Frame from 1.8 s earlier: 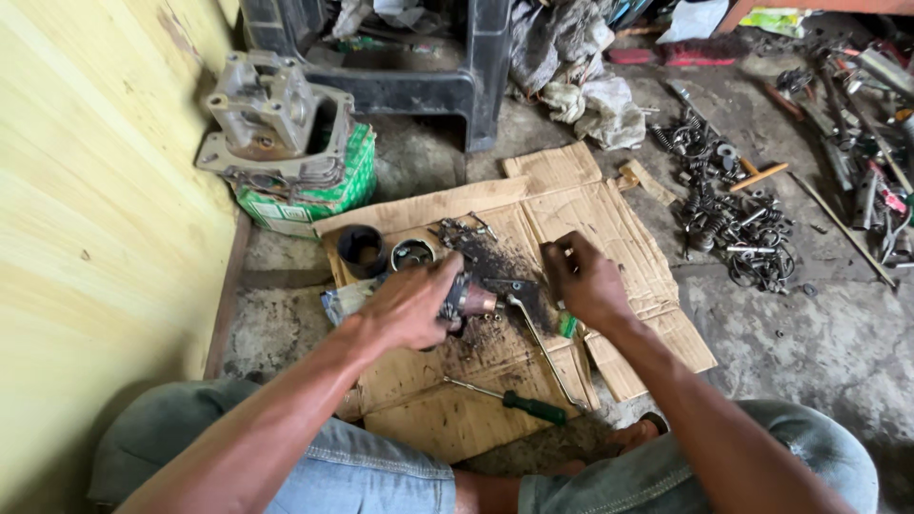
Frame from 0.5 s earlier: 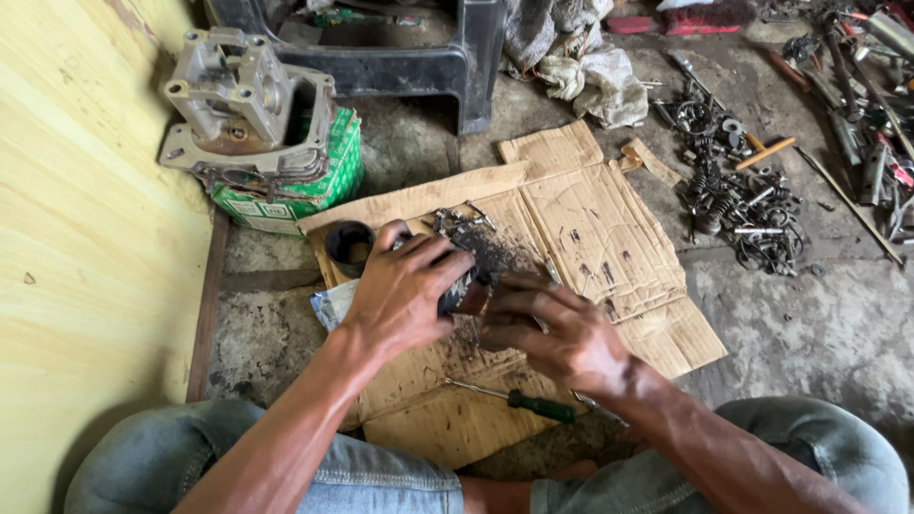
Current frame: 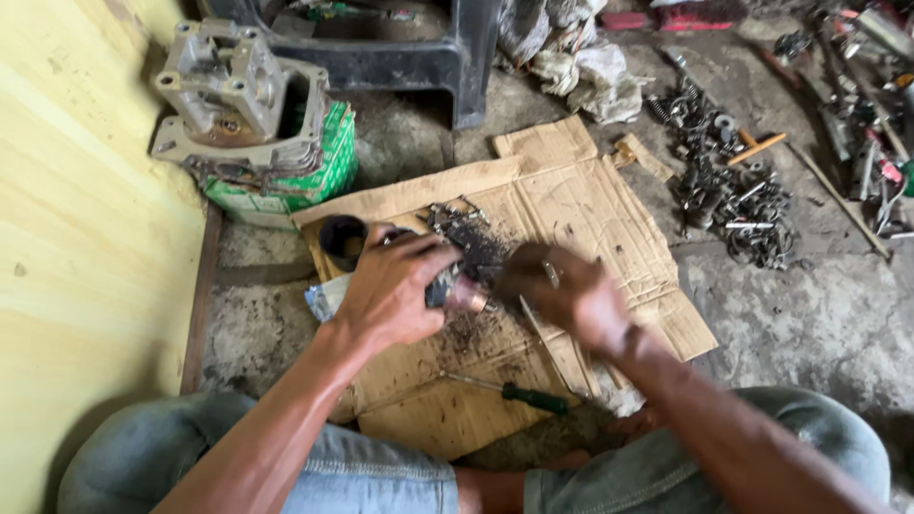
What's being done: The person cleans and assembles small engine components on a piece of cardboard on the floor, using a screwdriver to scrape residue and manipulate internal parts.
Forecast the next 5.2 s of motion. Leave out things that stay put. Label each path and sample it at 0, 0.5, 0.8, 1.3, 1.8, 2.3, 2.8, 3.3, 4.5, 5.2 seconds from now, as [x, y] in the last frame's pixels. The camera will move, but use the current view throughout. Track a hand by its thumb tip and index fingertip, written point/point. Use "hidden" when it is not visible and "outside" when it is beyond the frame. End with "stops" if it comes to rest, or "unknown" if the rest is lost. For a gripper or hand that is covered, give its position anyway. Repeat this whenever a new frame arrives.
starter motor with exposed copper armature: [440, 286] [443, 296] [440, 306] [435, 333] [435, 332] [436, 320] [439, 322] [441, 336] [447, 334] [452, 331]
dark piece of sandpaper: [511, 280] [497, 292] [499, 301] [473, 335] [484, 334] [512, 298] [497, 300] [487, 304] [495, 313] [498, 301]
left hand: [429, 307]/[454, 256] [429, 321]/[450, 282] [434, 340]/[449, 296] [448, 338]/[451, 309] [422, 347]/[436, 294] [446, 340]/[451, 315] [435, 336]/[433, 308] [435, 337]/[458, 259] [458, 343]/[451, 295] [450, 324]/[452, 295]
right hand: [514, 283]/[499, 277] [514, 292]/[494, 294] [525, 292]/[496, 317] [504, 333]/[472, 348] [507, 337]/[480, 323] [517, 285]/[509, 275] [496, 274]/[492, 277] [489, 287]/[492, 281] [498, 281]/[492, 284] [498, 279]/[505, 277]

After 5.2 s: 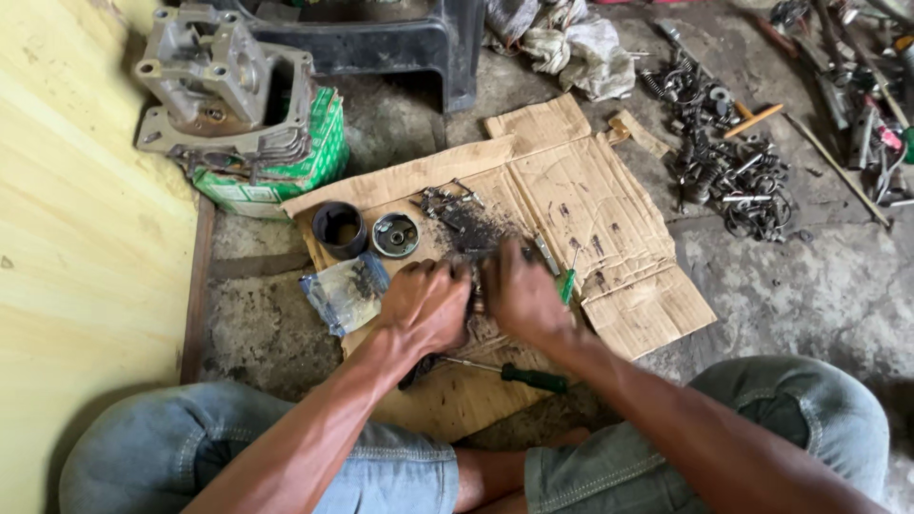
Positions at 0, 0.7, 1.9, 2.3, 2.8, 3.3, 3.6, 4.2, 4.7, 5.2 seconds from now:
dark piece of sandpaper: [488, 284] [487, 296] [478, 280] [467, 303] [470, 301] [467, 295] [469, 297] [474, 293] [474, 280] [476, 275]
left hand: [442, 308]/[443, 280] [429, 299]/[432, 288] [434, 322]/[432, 314] [437, 320]/[428, 306] [443, 325]/[427, 312] [442, 322]/[421, 310] [432, 327]/[418, 312] [451, 329]/[433, 312] [427, 304]/[427, 295] [433, 291]/[429, 293]
right hand: [487, 262]/[494, 260] [491, 271]/[491, 274] [475, 267]/[480, 275] [474, 271]/[475, 275] [471, 279]/[478, 276] [468, 276]/[477, 275] [472, 279]/[485, 279] [467, 271]/[477, 241] [471, 258]/[487, 252] [474, 250]/[485, 257]

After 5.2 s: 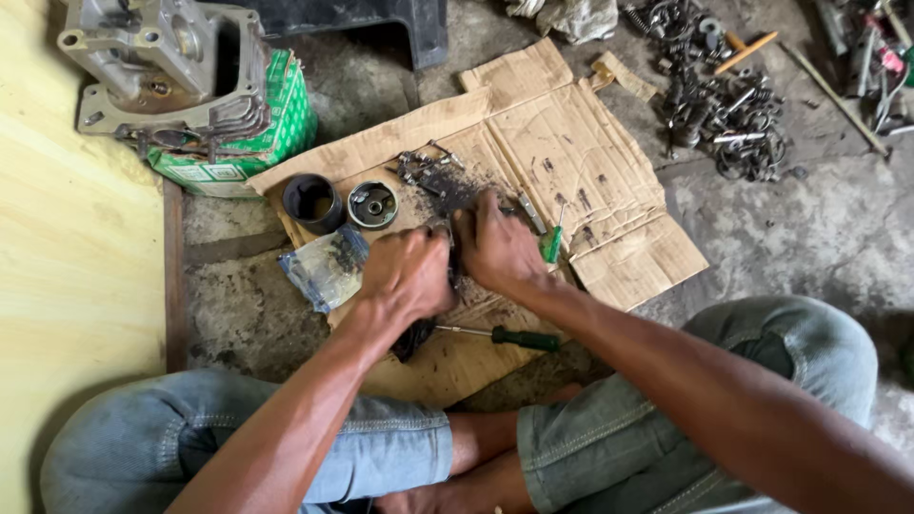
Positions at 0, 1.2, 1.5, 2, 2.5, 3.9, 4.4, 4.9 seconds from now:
starter motor with exposed copper armature: [430, 288] [409, 271] [416, 276] [418, 281] [438, 289] [415, 280] stops
dark piece of sandpaper: [460, 244] [447, 252] [454, 245] [455, 259] [501, 220] [448, 266] [465, 244] [459, 262]
left hand: [417, 264]/[413, 266] [409, 233]/[411, 209] [410, 253]/[418, 219] [405, 258]/[427, 215] [423, 284]/[440, 247] [418, 299]/[428, 223] [410, 297]/[427, 227] [416, 296]/[424, 241]
right hand: [456, 218]/[469, 224] [456, 216]/[468, 217] [458, 212]/[473, 211] [462, 214]/[473, 215] [499, 190]/[517, 196] [471, 268]/[438, 277] [479, 248]/[455, 262] [477, 260]/[444, 286]

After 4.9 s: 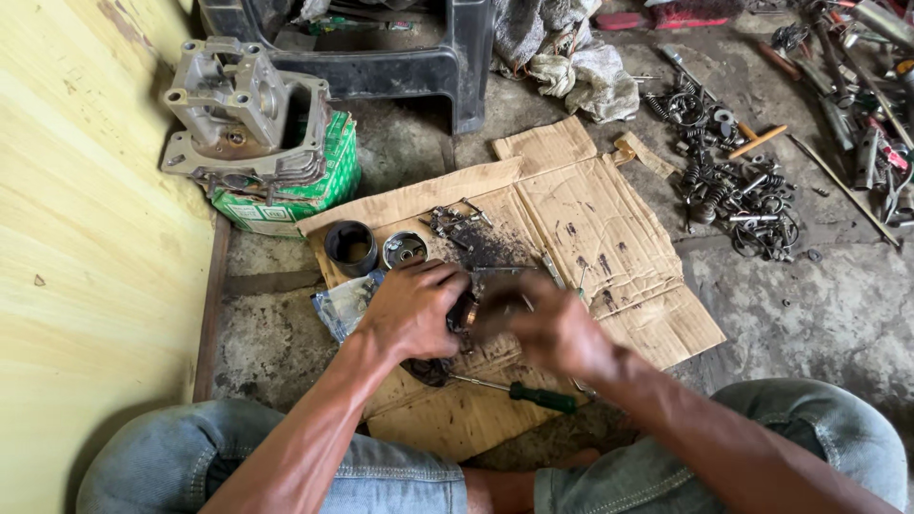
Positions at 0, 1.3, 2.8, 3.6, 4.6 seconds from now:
dark piece of sandpaper: [490, 310] [479, 308] [498, 290] [472, 317] [492, 298]
left hand: [443, 338]/[455, 287] [438, 331]/[455, 263] [422, 330]/[448, 273] [445, 341]/[459, 269] [446, 305]/[470, 269]
right hand: [507, 309]/[475, 331] [508, 310]/[468, 319] [499, 300]/[484, 300] [509, 302]/[459, 317] [500, 277]/[507, 274]

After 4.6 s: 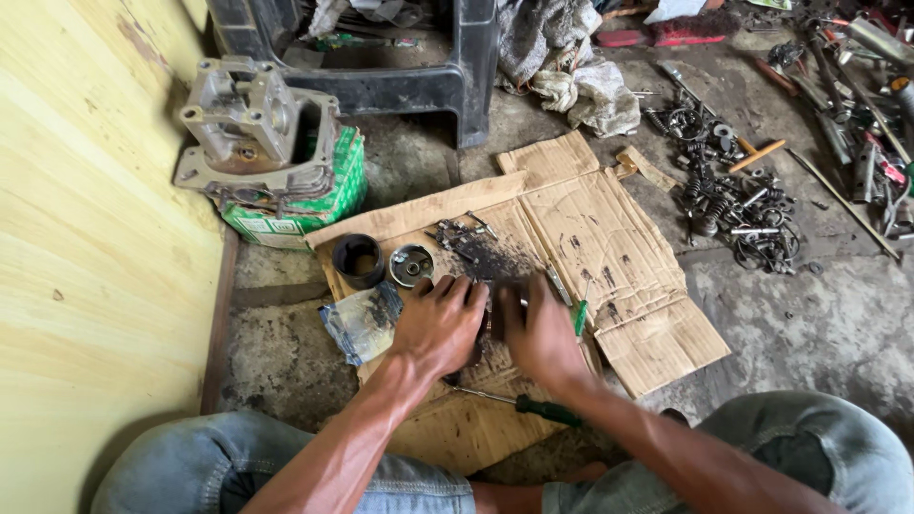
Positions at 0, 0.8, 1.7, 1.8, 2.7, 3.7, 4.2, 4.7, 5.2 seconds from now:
starter motor with exposed copper armature: [457, 331] [471, 333] [465, 345] [466, 347] [464, 340] [468, 338] [470, 331] [470, 347] [475, 338]
dark piece of sandpaper: [500, 311] [517, 288] [494, 310] [506, 303] [507, 308] [512, 305] [531, 294] [512, 320] [543, 287]
left hand: [454, 319]/[478, 283] [462, 342]/[473, 299] [448, 349]/[466, 291] [461, 323]/[487, 270] [457, 326]/[478, 289] [467, 318]/[497, 285] [460, 319]/[490, 300] [469, 324]/[496, 305] [490, 313]/[501, 312]
right hand: [509, 291]/[515, 288] [514, 272]/[522, 268] [498, 291]/[499, 304] [507, 293]/[506, 300] [507, 280]/[511, 289] [504, 294]/[504, 283] [530, 277]/[536, 292] [512, 306]/[515, 285] [539, 264]/[548, 273]

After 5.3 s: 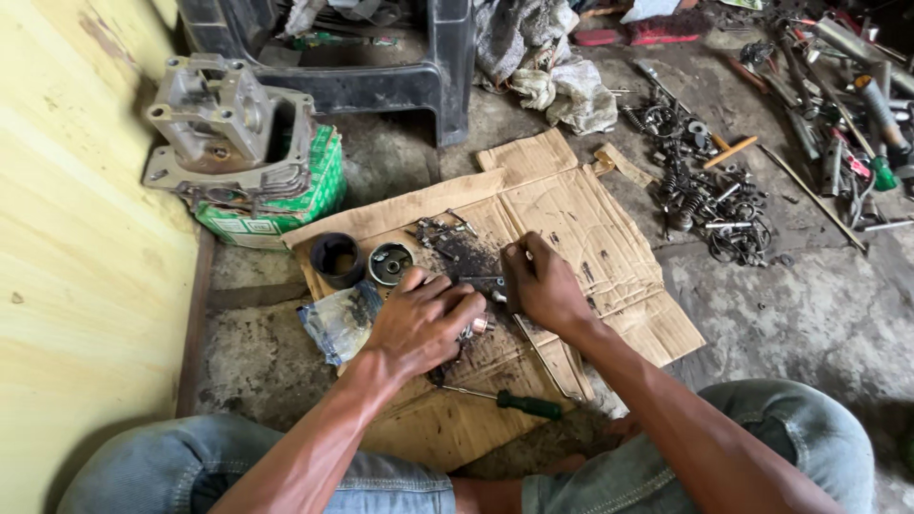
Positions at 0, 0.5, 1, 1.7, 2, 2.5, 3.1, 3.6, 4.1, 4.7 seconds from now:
dark piece of sandpaper: [511, 277] [482, 316] [479, 312] [489, 308] [471, 329] [478, 311] [483, 315] [501, 298] [477, 326] [476, 338]
left hand: [449, 305]/[473, 301] [435, 319]/[468, 285] [431, 318]/[460, 287] [430, 324]/[463, 290] [438, 325]/[467, 277] [427, 324]/[462, 290] [433, 312]/[465, 290] [440, 311]/[466, 294] [444, 324]/[465, 292] [444, 325]/[462, 297]
right hand: [515, 253]/[518, 260] [505, 307]/[479, 316] [495, 291]/[474, 309] [495, 303]/[480, 305] [506, 309]/[473, 322] [500, 289]/[476, 305] [503, 296]/[481, 306] [520, 286]/[495, 292] [519, 302]/[476, 332] [514, 304]/[478, 328]

